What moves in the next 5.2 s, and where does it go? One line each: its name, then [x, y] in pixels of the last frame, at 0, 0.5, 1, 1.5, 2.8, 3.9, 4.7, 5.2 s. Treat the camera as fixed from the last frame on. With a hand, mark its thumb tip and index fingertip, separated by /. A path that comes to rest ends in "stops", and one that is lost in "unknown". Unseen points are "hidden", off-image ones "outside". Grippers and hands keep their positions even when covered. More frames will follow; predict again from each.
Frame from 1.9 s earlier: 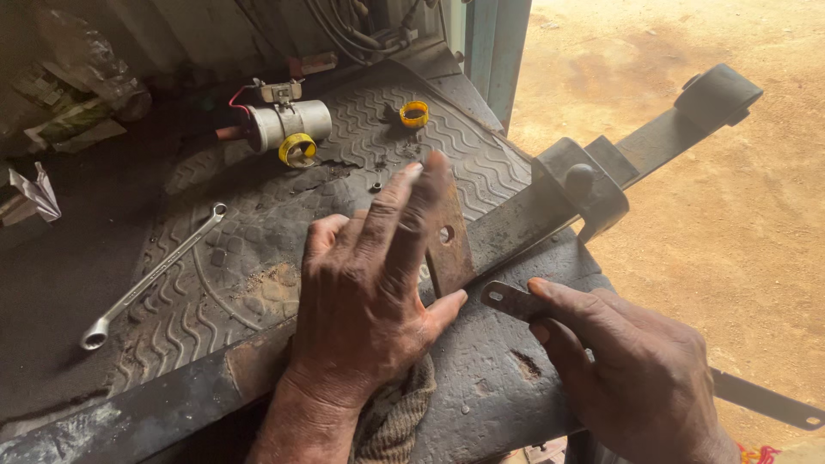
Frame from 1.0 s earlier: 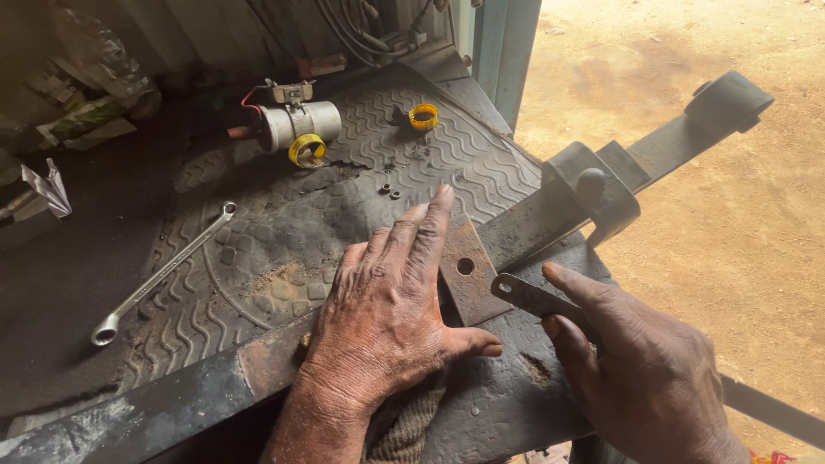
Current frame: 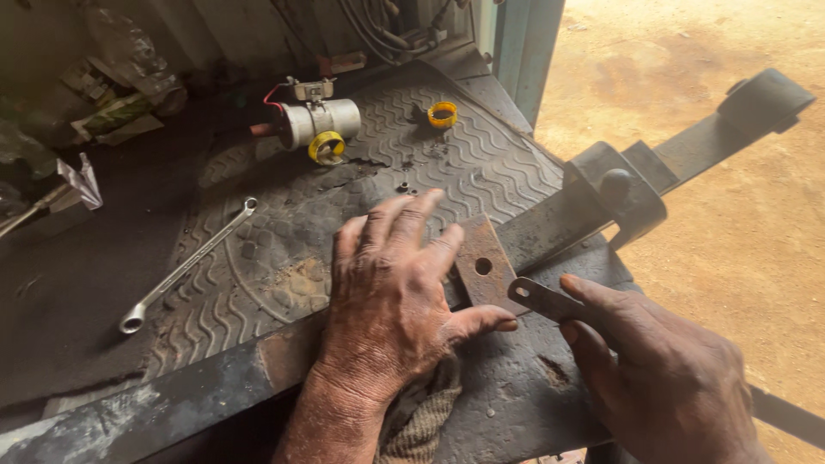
rusty rectangular metal plate with a hole: [486, 269] [480, 270] [474, 260] [472, 260] [476, 262] [467, 255] [479, 258] [484, 261]
long dark hacksaw blade: [565, 308] [573, 319] [740, 383] [721, 380] [725, 398] [729, 378] [744, 379] [748, 367]
left hand: [515, 330]/[453, 229] [508, 357]/[451, 202] [502, 345]/[439, 204] [507, 338]/[435, 232] [515, 336]/[432, 235] [507, 329]/[429, 230] [509, 335]/[440, 237] [503, 335]/[438, 235]
right hand: [572, 332]/[572, 281] [561, 347]/[564, 273] [531, 324]/[505, 269] [502, 308]/[484, 284] [502, 315]/[486, 288] [514, 295]/[493, 281] [520, 292]/[498, 271] [522, 282]/[508, 259]

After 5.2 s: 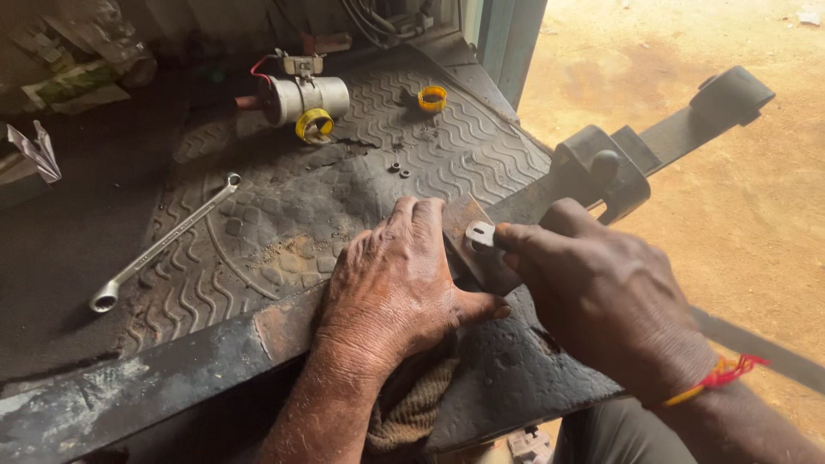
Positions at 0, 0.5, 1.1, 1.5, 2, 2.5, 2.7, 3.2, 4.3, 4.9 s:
rusty rectangular metal plate with a hole: [478, 242] [475, 246] [474, 243] [478, 244] [484, 258] [491, 261] [491, 263] [492, 265] [484, 259] [478, 258]
long dark hacksaw blade: [722, 333] [715, 328] [727, 347] [733, 348] [775, 364] [732, 319] [733, 324] [771, 367] [556, 246] [487, 231]
left hand: [498, 312]/[432, 218] [496, 312]/[432, 215] [495, 314]/[432, 221] [493, 311]/[431, 219] [504, 334]/[441, 185] [500, 329]/[460, 196] [511, 330]/[457, 198] [515, 341]/[460, 188] [505, 328]/[451, 153] [488, 324]/[424, 157]
right hand: [515, 262]/[500, 241] [522, 267]/[497, 240] [516, 282]/[490, 256] [528, 283]/[511, 257] [554, 279]/[546, 250] [527, 252]/[519, 226] [532, 258]/[522, 233] [559, 281]/[556, 244] [558, 259]/[541, 228] [498, 230]/[482, 212]

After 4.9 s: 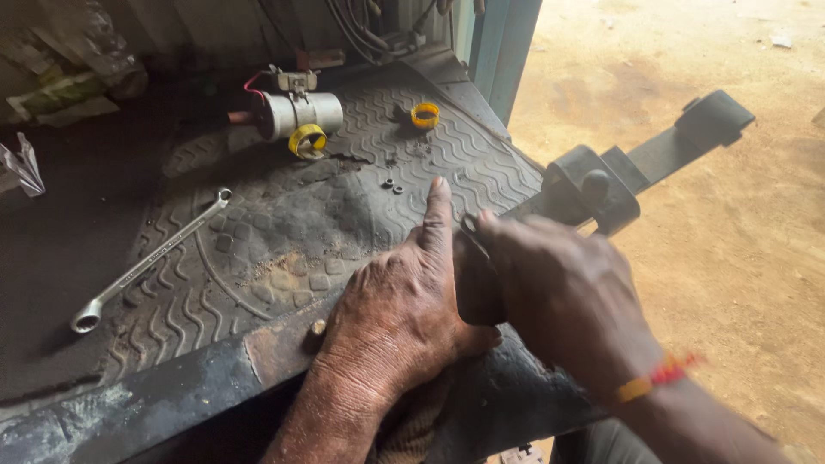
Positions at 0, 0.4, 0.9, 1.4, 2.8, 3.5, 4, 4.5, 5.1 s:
long dark hacksaw blade: [485, 249] [495, 263] [506, 283] [510, 294] [519, 299] [473, 219] [480, 240] [472, 265] [472, 272]
left hand: [485, 343]/[423, 174] [497, 343]/[425, 183] [495, 348]/[431, 184] [495, 345]/[433, 181] [504, 350]/[437, 184] [493, 354]/[436, 190] [495, 351]/[426, 182] [488, 350]/[420, 178] [487, 340]/[412, 176]
right hand: [496, 248]/[480, 229] [508, 257]/[484, 233] [508, 258]/[500, 256] [509, 276]/[487, 250] [524, 275]/[493, 241] [492, 240]/[475, 217] [499, 252]/[482, 247] [489, 269]/[468, 255] [489, 273]/[464, 260]

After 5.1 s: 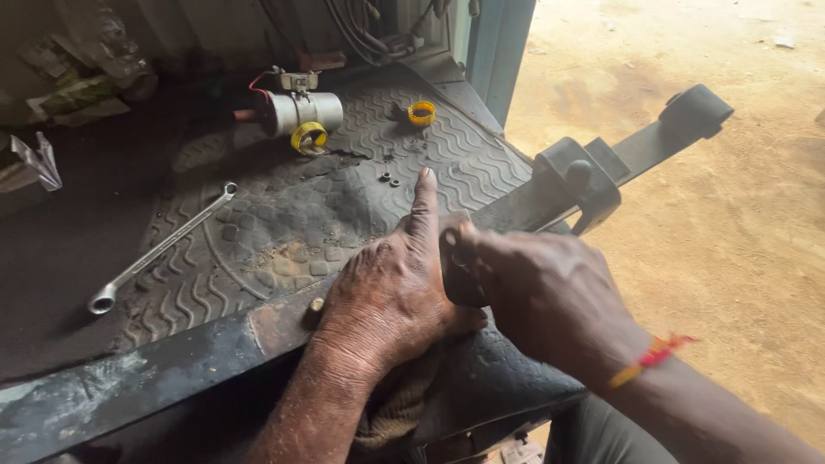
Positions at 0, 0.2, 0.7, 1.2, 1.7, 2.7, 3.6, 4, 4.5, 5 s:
rusty rectangular metal plate with a hole: [462, 262] [462, 262] [458, 264] [451, 271] [444, 268] [450, 267] [465, 256] [464, 248] stops
long dark hacksaw blade: [462, 258] [514, 265] [600, 364] [567, 379] [534, 355] [564, 344] [557, 357] [569, 345] [574, 344] [541, 309]
silver double-ended ring wrench: [166, 245] [166, 245] [166, 245] [166, 245] [166, 245] [166, 245] [166, 245] [166, 245] [206, 207] [193, 222]
left hand: [477, 322]/[405, 170] [489, 331]/[419, 163] [468, 332]/[419, 168] [471, 325]/[403, 173] [462, 324]/[402, 167] [456, 304]/[404, 169] [489, 322]/[424, 177] [449, 210]/[414, 142] [174, 249]/[174, 242] [189, 222]/[183, 199]
right hand: [477, 258]/[455, 248] [515, 277]/[504, 244] [513, 256]/[512, 221] [457, 261]/[439, 235] [447, 238]/[439, 227] [455, 235]/[449, 217] [491, 242]/[484, 203] [544, 287]/[532, 231] [554, 281]/[540, 223] [492, 194]/[481, 141]

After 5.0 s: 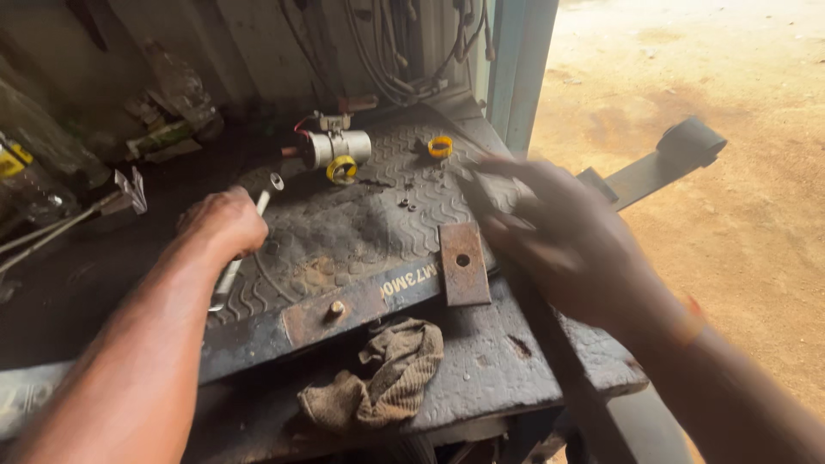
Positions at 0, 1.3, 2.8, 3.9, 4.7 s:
long dark hacksaw blade: [544, 325] [355, 228] stops
silver double-ended ring wrench: [246, 240] [571, 274] [554, 268] [542, 237] [539, 233]
left hand: [243, 240]/[239, 220] [475, 335]/[443, 192] [469, 333]/[426, 190] [466, 335]/[430, 191] [464, 337]/[418, 192]
right hand: [488, 218]/[484, 171] [617, 311]/[608, 305] [583, 294]/[570, 269] [580, 266]/[564, 259] [571, 270]/[557, 254]

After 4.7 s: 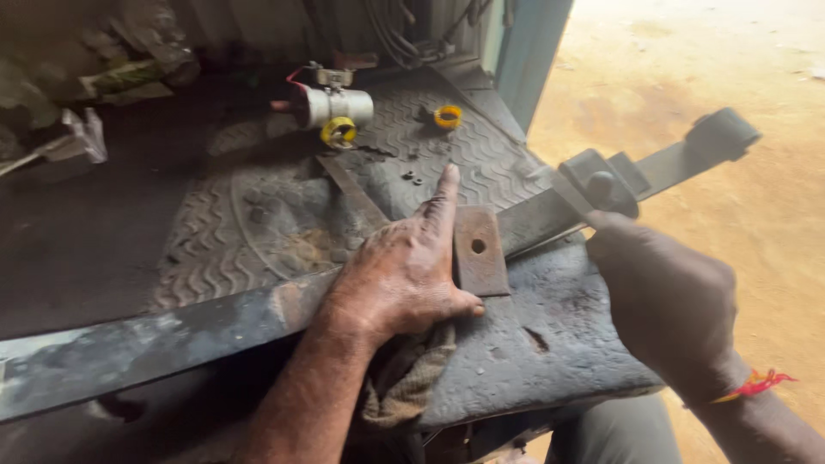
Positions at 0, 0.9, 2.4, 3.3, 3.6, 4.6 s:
silver double-ended ring wrench: [583, 210] [553, 249] [568, 245] [574, 205] [546, 247] [542, 242]
right hand: [602, 253]/[590, 235] [587, 276]/[571, 256] [594, 264]/[588, 256] [599, 259]/[585, 245] [576, 272]/[567, 257] [575, 270]/[564, 259]

